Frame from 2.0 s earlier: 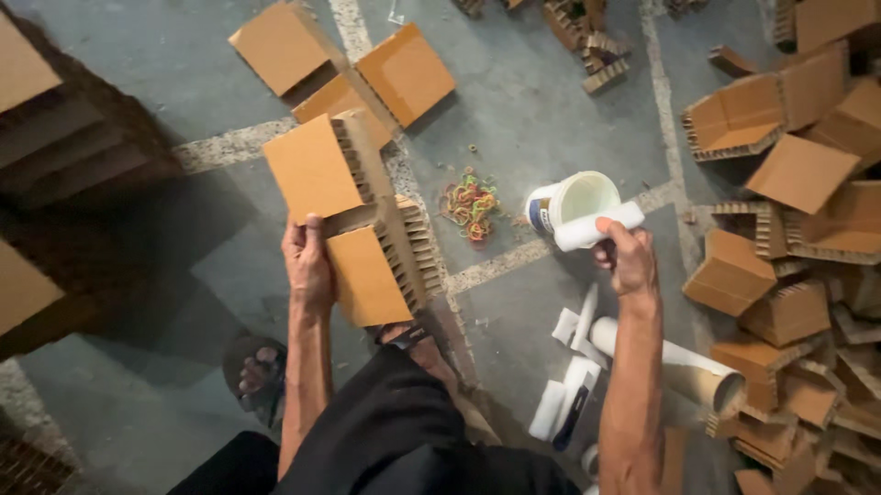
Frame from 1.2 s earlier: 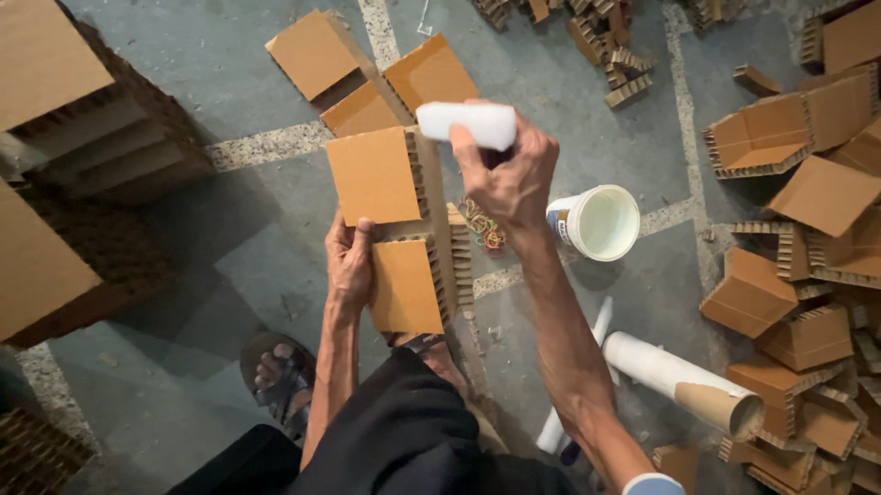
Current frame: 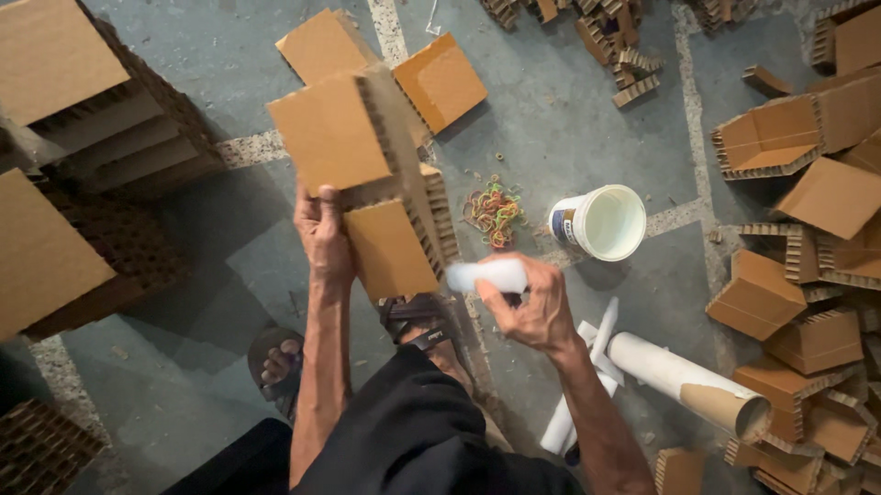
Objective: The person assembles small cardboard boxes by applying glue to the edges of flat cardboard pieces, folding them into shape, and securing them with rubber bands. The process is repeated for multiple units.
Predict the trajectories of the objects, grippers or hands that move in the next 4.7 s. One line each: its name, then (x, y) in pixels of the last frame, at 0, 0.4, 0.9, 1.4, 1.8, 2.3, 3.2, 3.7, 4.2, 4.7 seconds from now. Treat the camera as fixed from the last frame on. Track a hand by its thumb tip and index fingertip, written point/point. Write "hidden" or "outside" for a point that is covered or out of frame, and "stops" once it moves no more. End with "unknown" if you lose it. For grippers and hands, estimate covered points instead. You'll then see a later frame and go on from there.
three-panel honeycomb cardboard piece: (369, 193) (319, 179) (337, 159) (397, 157) (405, 155) (386, 169) (369, 148) (350, 148) (311, 197) (292, 208)
long white foam glue applicator: (487, 276) (622, 233) (652, 217) (639, 226) (490, 207) (471, 148) (463, 213) (459, 239) (634, 244) (643, 219)
left hand: (327, 186)/(326, 158) (247, 187)/(276, 151) (265, 191)/(283, 168) (359, 208)/(371, 191) (387, 207)/(382, 183) (386, 215)/(382, 188) (346, 206)/(351, 176) (333, 205)/(331, 173) (303, 266)/(302, 249) (296, 276)/(275, 294)
right hand: (480, 284)/(485, 266) (612, 238)/(628, 226) (645, 219)/(657, 216) (643, 230)/(638, 230) (477, 214)/(497, 187) (461, 156)/(474, 142) (449, 216)/(460, 193) (455, 246)/(463, 226) (627, 247)/(637, 239) (636, 223)/(654, 214)

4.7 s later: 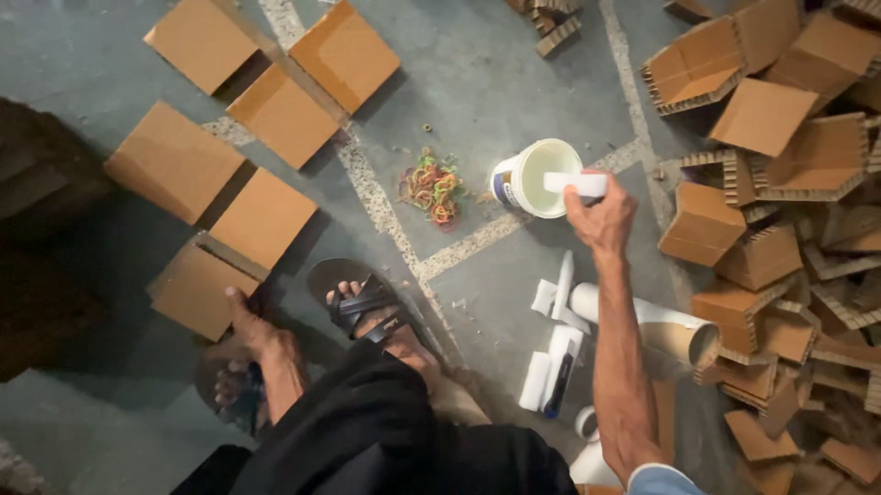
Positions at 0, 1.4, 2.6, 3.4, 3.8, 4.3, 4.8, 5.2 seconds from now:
three-panel honeycomb cardboard piece: (213, 220) (245, 191) (228, 184) (226, 191) (220, 195) (226, 193) (219, 190) (187, 206)
long white foam glue applicator: (575, 183) (319, 248) (281, 230) (153, 159) (94, 127) (140, 125) (210, 165) (196, 170)
left hand: (230, 292)/(212, 314) (260, 268)/(243, 295) (261, 260)/(237, 288) (259, 255)/(243, 284) (253, 258)/(236, 284) (260, 257)/(244, 283) (260, 259)/(243, 283) (169, 261)/(118, 257)
right hand: (569, 188)/(585, 176) (317, 257)/(322, 235) (279, 239)/(282, 230) (138, 168)/(147, 155) (94, 136)/(91, 123) (147, 139)/(153, 129) (209, 176)/(213, 163) (194, 182)/(190, 161)

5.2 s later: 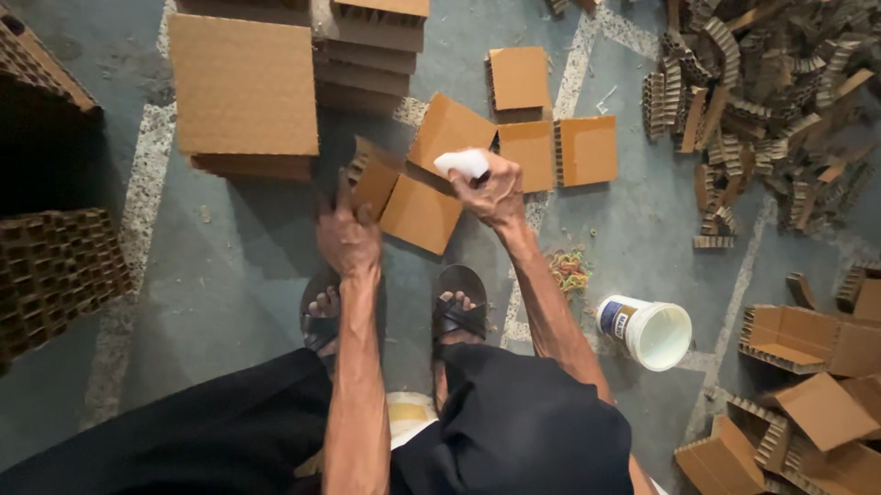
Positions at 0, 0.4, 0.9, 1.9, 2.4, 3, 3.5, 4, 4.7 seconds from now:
long white foam glue applicator: (461, 164) (425, 143) (461, 189) (676, 346) (688, 357) (537, 277) (480, 206) (447, 153) (452, 167)
left hand: (370, 200)/(344, 172) (360, 195)/(339, 159) (367, 192)/(345, 162) (372, 186)/(372, 142) (367, 190)/(368, 149) (368, 194)/(379, 143) (368, 183)/(375, 142) stops
right hand: (455, 170)/(460, 155) (420, 151)/(424, 138) (466, 199)/(472, 189) (667, 346)/(677, 344) (689, 360)/(681, 368) (528, 284)/(541, 267) (473, 213)/(477, 198) (437, 159)/(447, 145) (444, 174)/(452, 163)

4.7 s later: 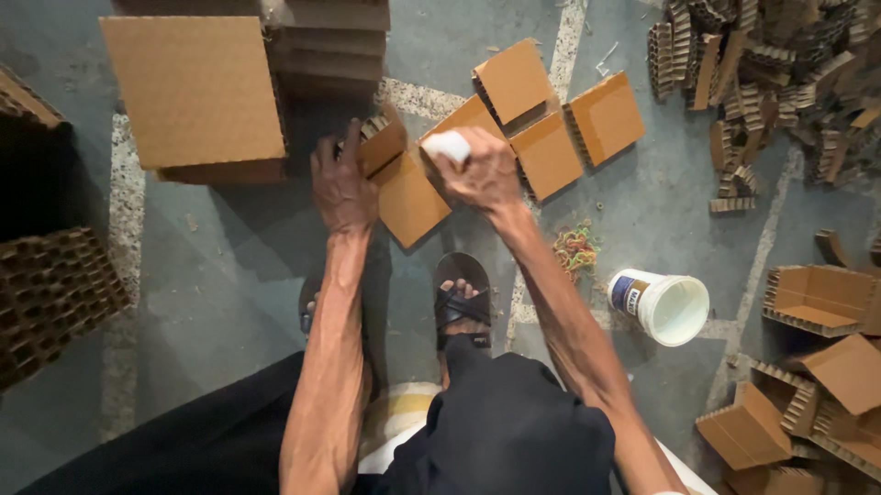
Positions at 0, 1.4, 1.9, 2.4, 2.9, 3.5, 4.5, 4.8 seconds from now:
three-panel honeycomb cardboard piece: (410, 168) (419, 167) (406, 150) stops
three-panel honeycomb cardboard piece: (553, 121) (553, 121) (553, 121) (553, 121) (553, 121) (558, 114) (573, 124) (598, 165)
long white foam glue applicator: (445, 146) (586, 281) (625, 365) (611, 336) (609, 321) stops
left hand: (358, 167)/(356, 121) (352, 181)/(359, 123) (336, 167)/(332, 116) (388, 168)/(363, 126) (528, 229)/(548, 188) (519, 226)/(536, 171) (545, 84)/(538, 48) (578, 118)/(586, 102)
right hand: (438, 152)/(447, 139) (578, 289)/(604, 267) (614, 373)/(621, 358) (598, 341)/(602, 341) (568, 291)/(568, 288) (607, 137)/(637, 125) (606, 160)/(625, 143) (611, 213)/(633, 199)

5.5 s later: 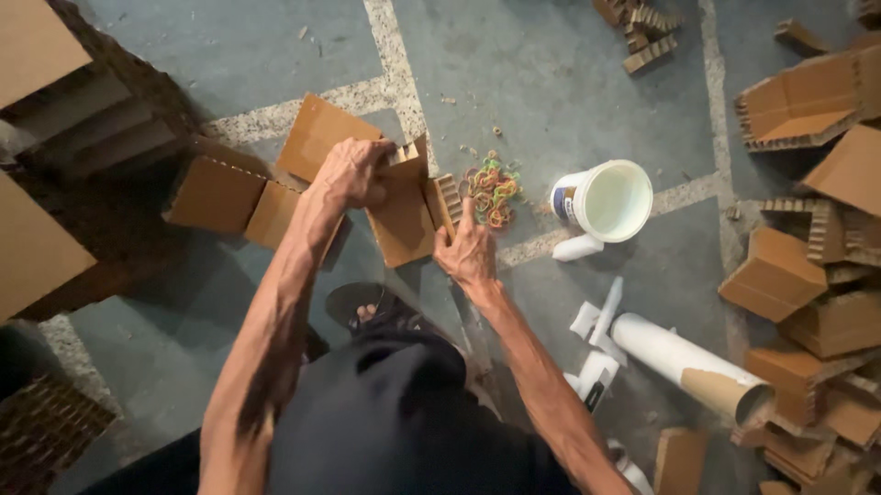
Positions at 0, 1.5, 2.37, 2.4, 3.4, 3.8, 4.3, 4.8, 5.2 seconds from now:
three-panel honeycomb cardboard piece: (413, 203) (424, 225) (430, 231) (430, 231) (427, 229) (425, 232) (434, 233) (430, 245) (418, 247)
orange rubber band: hidden hidden hidden hidden (500, 229) (502, 243) (454, 214) (449, 218) (416, 250)
left hand: (377, 182)/(392, 155) (440, 213)/(429, 179) (432, 214)/(425, 187) (431, 213)/(424, 187) (435, 219)/(417, 184) (428, 219)/(418, 190) (433, 217)/(424, 187) (440, 230)/(435, 196) (357, 236)/(376, 212)
right hand: (444, 229)/(469, 196) (424, 251)/(457, 201) (461, 201)/(463, 197) (462, 199)/(463, 197) (506, 233)/(504, 227) (501, 247)/(505, 239) (457, 215)/(458, 201) (455, 218)/(455, 199) (478, 241)/(464, 224)

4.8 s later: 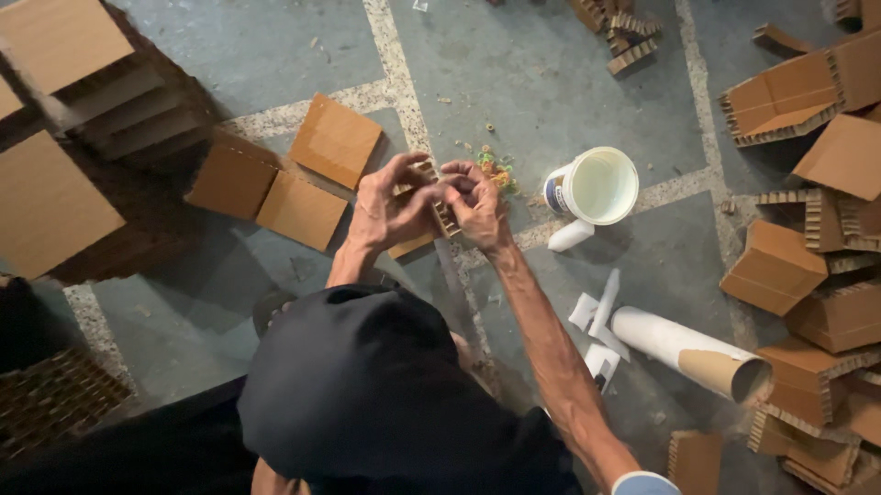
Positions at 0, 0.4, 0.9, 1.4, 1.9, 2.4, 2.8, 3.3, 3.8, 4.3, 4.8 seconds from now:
three-panel honeycomb cardboard piece: (420, 206) (410, 213) (403, 213) (421, 208) (422, 206) (427, 174) (390, 143) (398, 175) (370, 166) (327, 175) (242, 221)
small flat white foam piece: (584, 312) (584, 312) (584, 312) (584, 312) (584, 312) (584, 312) (584, 312) (584, 312) (565, 292) (406, 188) (51, 285)
orange rubber band: (438, 187) (409, 217) hidden hidden hidden hidden (390, 126) (384, 175) (365, 159) (327, 157) (240, 204)
left hand: (428, 192)/(424, 161) (355, 203)/(372, 181) (370, 223)/(360, 190) (430, 197)/(401, 128) (433, 197)/(399, 135) (466, 225)/(434, 177) (446, 201)/(430, 171) (353, 184)/(364, 182) (299, 172)/(316, 152) (242, 174)/(277, 156) (142, 243)/(200, 207)
right hand: (444, 188)/(444, 172) (465, 207)/(452, 192) (434, 224)/(430, 173) (438, 221)/(434, 177) (432, 253)/(451, 220) (447, 201)/(453, 189) (421, 217)/(443, 170) (510, 293)/(519, 271) (553, 301)/(577, 275) (440, 214)/(425, 132) (289, 223)/(160, 173)

